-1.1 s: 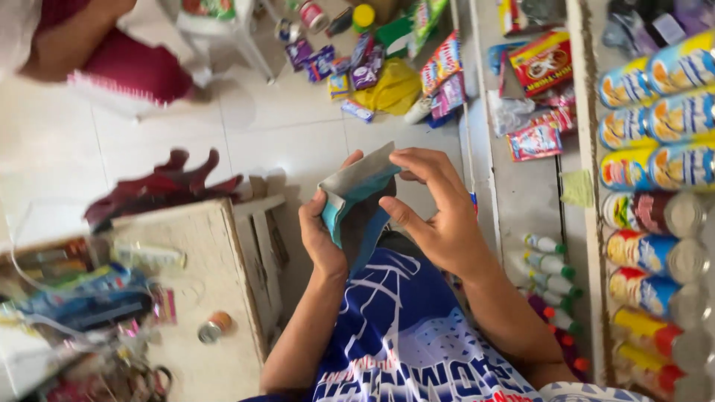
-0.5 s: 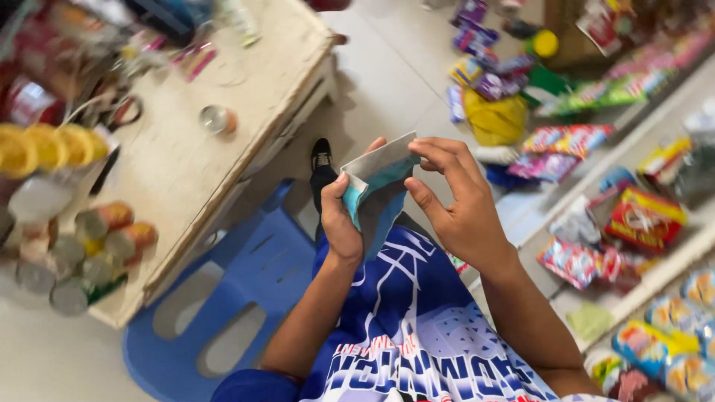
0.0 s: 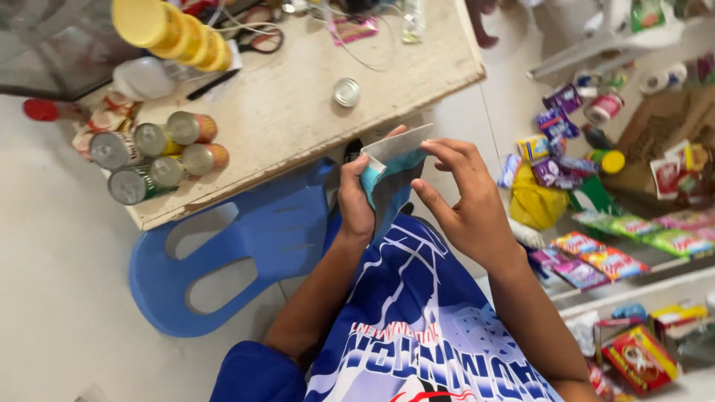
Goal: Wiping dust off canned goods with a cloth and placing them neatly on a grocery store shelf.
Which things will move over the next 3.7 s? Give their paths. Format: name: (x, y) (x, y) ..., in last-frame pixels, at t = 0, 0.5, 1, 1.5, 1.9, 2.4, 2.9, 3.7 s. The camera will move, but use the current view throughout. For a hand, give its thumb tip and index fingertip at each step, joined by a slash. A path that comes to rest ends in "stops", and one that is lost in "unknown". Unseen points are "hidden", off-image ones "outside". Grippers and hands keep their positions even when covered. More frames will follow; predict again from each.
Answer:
teal and gray cloth: (392, 176) (273, 160) (239, 155) (254, 136) (257, 138) (188, 140) (261, 77) (711, 262)
red-orange labeled tin can: (204, 159) (204, 159) (204, 159) (204, 159) (204, 159) (268, 98) (325, 53) (674, 294)
orange labeled tin can: (191, 127) (191, 127) (191, 127) (254, 79) (278, 88) stops
left hand: (361, 159)/(393, 128) (232, 156)/(254, 122) (218, 162)/(228, 146) (235, 136)/(251, 129) (239, 133)/(250, 129) (172, 157)/(177, 112) (237, 110)/(256, 44) (694, 256)/outside
right hand: (411, 181)/(420, 142) (273, 137)/(265, 104) (251, 61)/(243, 41) (238, 72)/(234, 59) (250, 96)/(262, 68) (280, 122)/(274, 76) (358, 103)/(377, 20) (642, 286)/outside

